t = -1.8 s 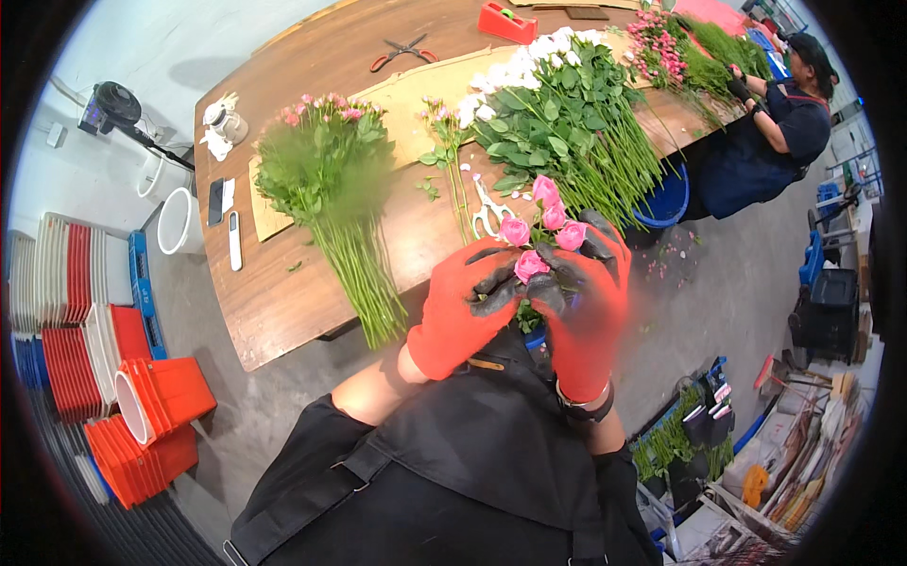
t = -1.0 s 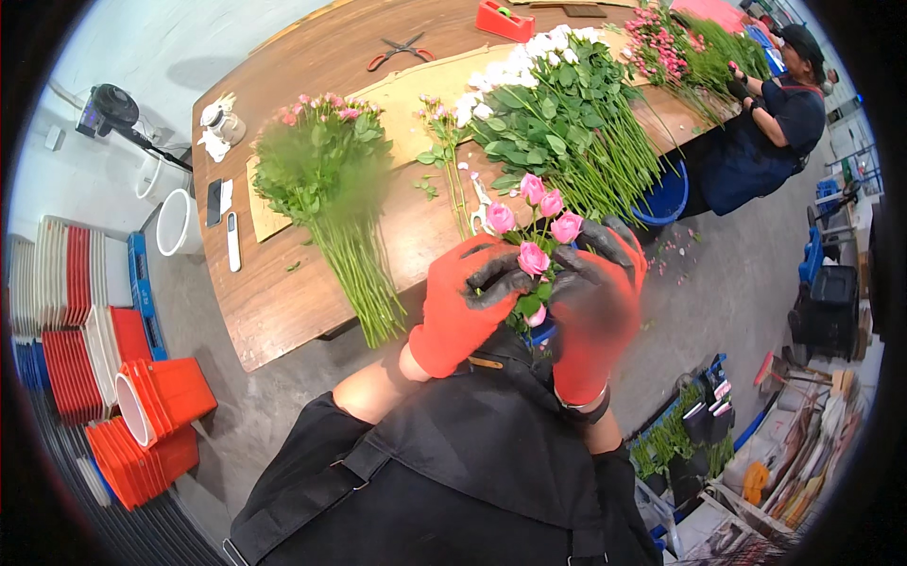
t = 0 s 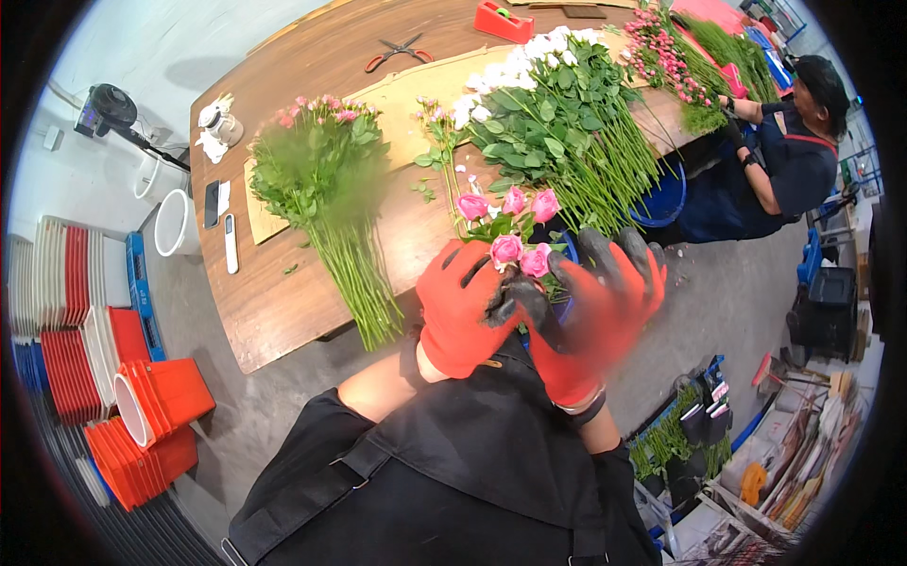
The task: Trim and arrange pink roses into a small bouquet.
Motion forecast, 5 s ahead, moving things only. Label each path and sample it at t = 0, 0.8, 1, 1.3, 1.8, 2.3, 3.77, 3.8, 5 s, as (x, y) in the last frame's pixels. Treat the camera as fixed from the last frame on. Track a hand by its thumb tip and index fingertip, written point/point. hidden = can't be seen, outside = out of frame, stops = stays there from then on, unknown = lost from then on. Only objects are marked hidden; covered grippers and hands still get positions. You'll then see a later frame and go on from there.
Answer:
pink spray rose stem: (513, 238) (528, 233) (540, 237) (526, 248) (532, 277) (509, 267) (516, 282) (515, 283) (516, 274)
left hand: (520, 294)/(512, 257) (523, 272)/(517, 244) (528, 281)/(521, 247) (541, 283)/(495, 198) (539, 298)/(544, 247) (516, 290)/(513, 247) (506, 294)/(512, 259) (507, 294)/(513, 259) (504, 284)/(504, 255)
right hand: (532, 281)/(561, 258) (553, 275)/(552, 229) (528, 300)/(538, 261) (522, 290)/(527, 261) (516, 291)/(517, 269) (505, 300)/(513, 286) (528, 273)/(542, 236) (528, 273)/(541, 237) (551, 270)/(561, 240)

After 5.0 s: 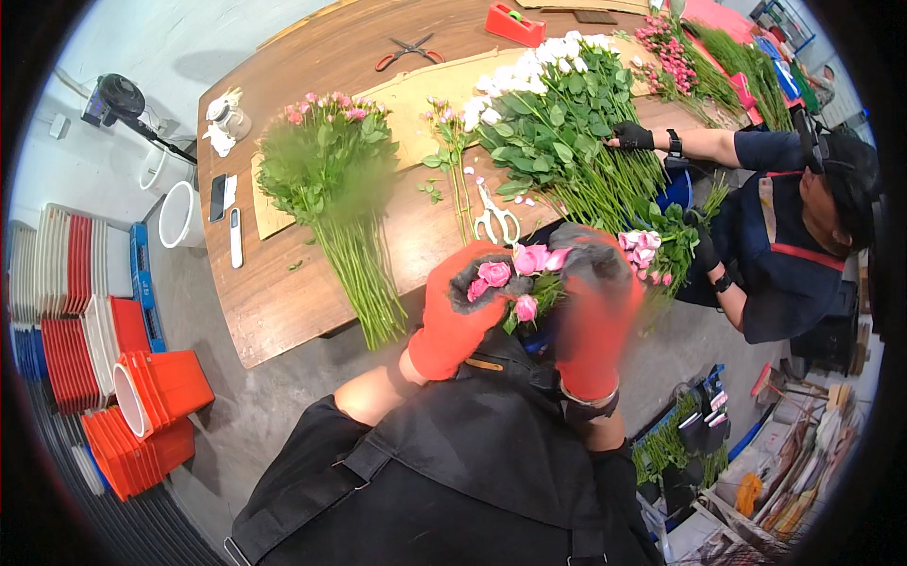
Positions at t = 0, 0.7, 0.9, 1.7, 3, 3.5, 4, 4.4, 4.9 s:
pink spray rose stem: (524, 280) (520, 285) (518, 284) (497, 265) hidden hidden hidden hidden hidden
pink spray rose stem: hidden hidden hidden hidden hidden (317, 129) (448, 83) (467, 171) (453, 160)
left hand: (512, 290)/(513, 260) (520, 286)/(512, 256) (523, 285)/(516, 260) (485, 277)/(481, 227) (347, 237)/(325, 231) (337, 230)/(329, 220) (442, 243)/(431, 210) (476, 214)/(477, 197) (455, 187)/(457, 176)
right hand: (559, 277)/(571, 248) (532, 281)/(552, 246) (533, 283)/(549, 259) (585, 282)/(591, 249) (480, 249)/(492, 232) (457, 258)/(460, 239) (483, 219)/(487, 194) (497, 300)/(527, 254) (544, 342)/(550, 318)

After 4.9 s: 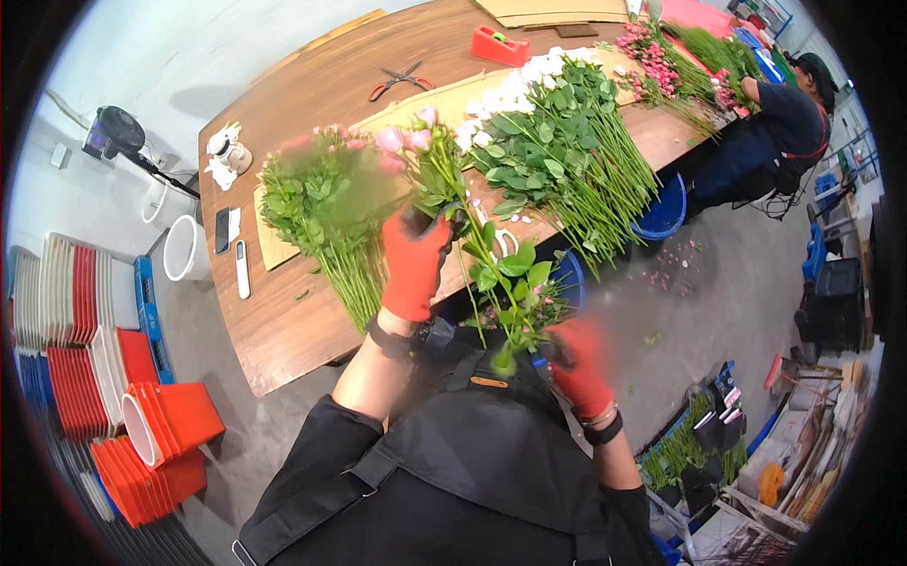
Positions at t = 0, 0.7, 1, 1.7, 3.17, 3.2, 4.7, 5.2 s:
pink spray rose stem: (442, 184) (424, 178) (494, 212) (486, 217) (491, 210) (484, 210) (511, 220) (339, 250)
left hand: (445, 208)/(447, 198) (444, 214)/(441, 191) (494, 242)/(487, 210) (507, 260)/(506, 231) (523, 261)/(516, 222) (520, 256)/(511, 219) (514, 256)/(502, 223) (371, 268)/(371, 252)
right hand: (545, 350)/(548, 325) (536, 356)/(542, 322) (531, 293)/(555, 241) (535, 251)/(548, 218) (558, 225)/(559, 206) (557, 225)/(557, 207) (557, 243)/(575, 191) (491, 251)/(499, 237)

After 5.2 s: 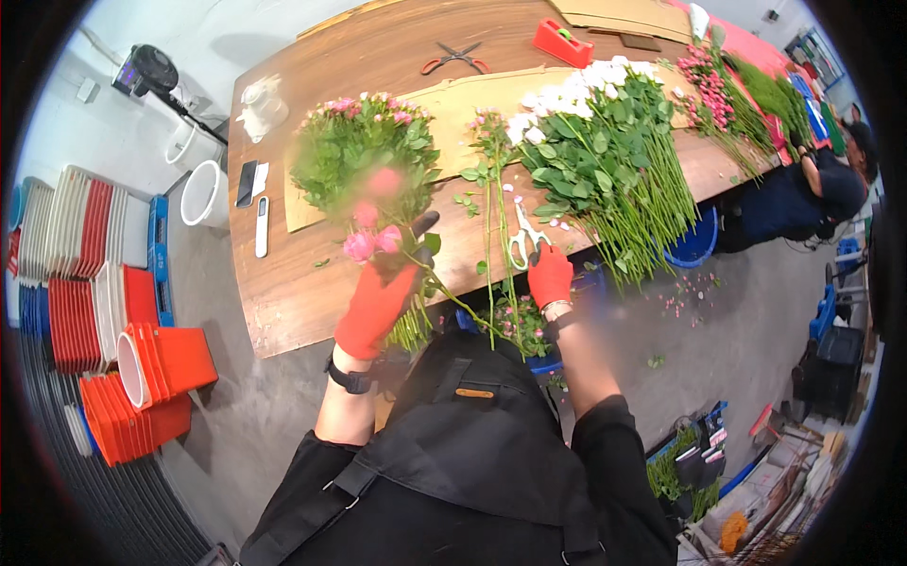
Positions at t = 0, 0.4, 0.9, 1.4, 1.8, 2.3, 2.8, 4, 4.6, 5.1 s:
pink spray rose stem: (385, 233) (393, 231) (476, 259) (530, 298) (553, 306) (568, 300) (563, 257) (598, 234) (616, 219) (622, 213)
pale green-handled scissors: (526, 235) (532, 242) (572, 337) (581, 355) (591, 354) (600, 349) (629, 339) (622, 330) (603, 337) (592, 329)
left hand: (418, 260)/(419, 241) (426, 260)/(417, 230) (499, 293)/(508, 253) (534, 336)/(550, 288) (536, 326)/(550, 288) (546, 324)/(560, 281) (567, 291)/(567, 257) (580, 279)/(583, 256) (592, 265)/(580, 247) (601, 263)/(575, 197)
right hand: (532, 256)/(542, 243) (527, 249)/(547, 249) (569, 378)/(564, 327) (586, 389)/(580, 343) (591, 384)/(582, 341) (599, 373)/(585, 346) (615, 381)/(612, 347) (620, 365)/(615, 325) (612, 373)/(603, 332) (592, 370)/(588, 324)

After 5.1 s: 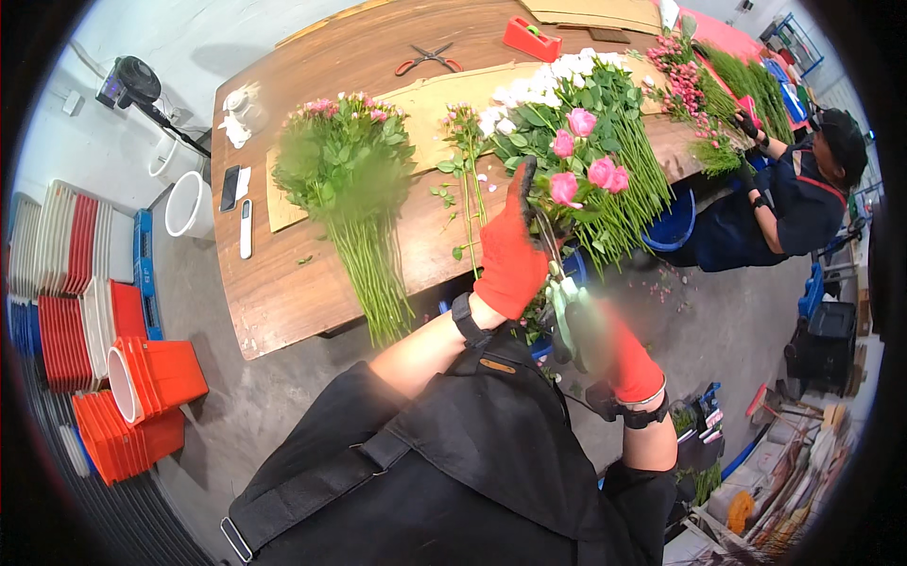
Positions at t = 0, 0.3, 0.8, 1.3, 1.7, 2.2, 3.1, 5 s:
pink spray rose stem: (578, 173) (586, 175) (562, 177) (523, 201) (542, 226) (559, 229) (528, 207) (521, 236)
pale green-handled scissors: (564, 290) (570, 283) (583, 293) (606, 288) (621, 279) (631, 273) (631, 253) (525, 212)
left hand: (564, 223)/(531, 161) (556, 223)/(520, 157) (551, 224)/(527, 176) (528, 240)/(530, 214) (522, 269)/(529, 229) (528, 272)/(545, 233) (516, 254)/(526, 224) (509, 278)/(511, 246)
right hand: (569, 330)/(560, 288) (578, 329)/(566, 299) (589, 331)/(582, 288) (609, 333)/(634, 293) (646, 310)/(649, 264) (666, 287)/(655, 248) (612, 276)/(627, 240) (538, 229)/(531, 211)

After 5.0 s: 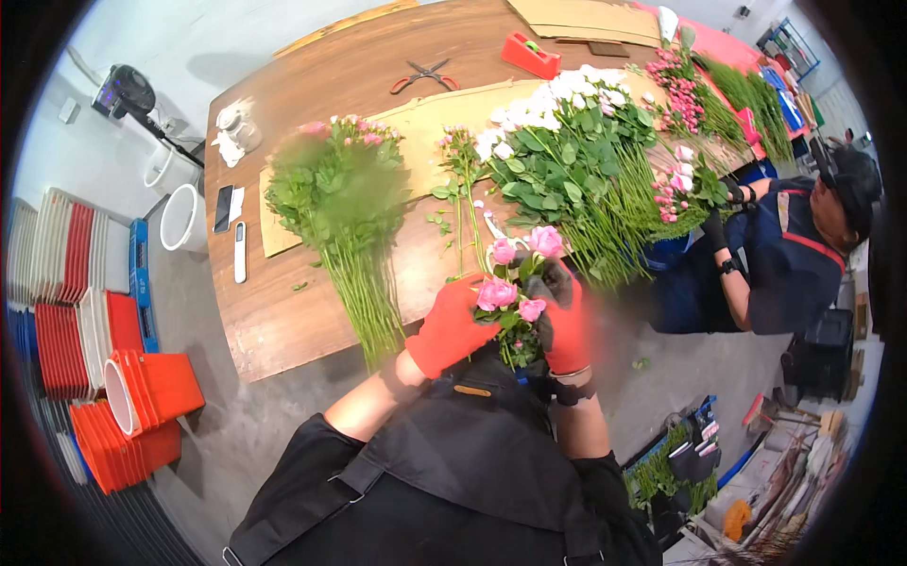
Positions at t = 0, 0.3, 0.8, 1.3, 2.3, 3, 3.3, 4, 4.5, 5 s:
pink spray rose stem: (516, 283) (547, 330) (541, 353) (535, 365) (542, 393) (526, 389) (537, 385) (538, 380) (544, 375) (543, 342)
left hand: (504, 325)/(506, 292) (482, 312)/(498, 282) (531, 323)/(531, 306) (533, 330)/(540, 298) (531, 358)/(547, 335) (527, 360)/(544, 334) (543, 353)/(548, 326) (545, 342)/(549, 319) (545, 342)/(556, 321) (539, 297)/(547, 289)
right hand: (534, 277)/(526, 257) (552, 325)/(539, 303) (566, 333)/(571, 295) (563, 325)/(568, 303) (576, 362)/(593, 319) (569, 355)/(584, 319) (558, 355)/(575, 326) (568, 348)/(585, 322) (575, 337)/(583, 309) (534, 407)/(589, 343)

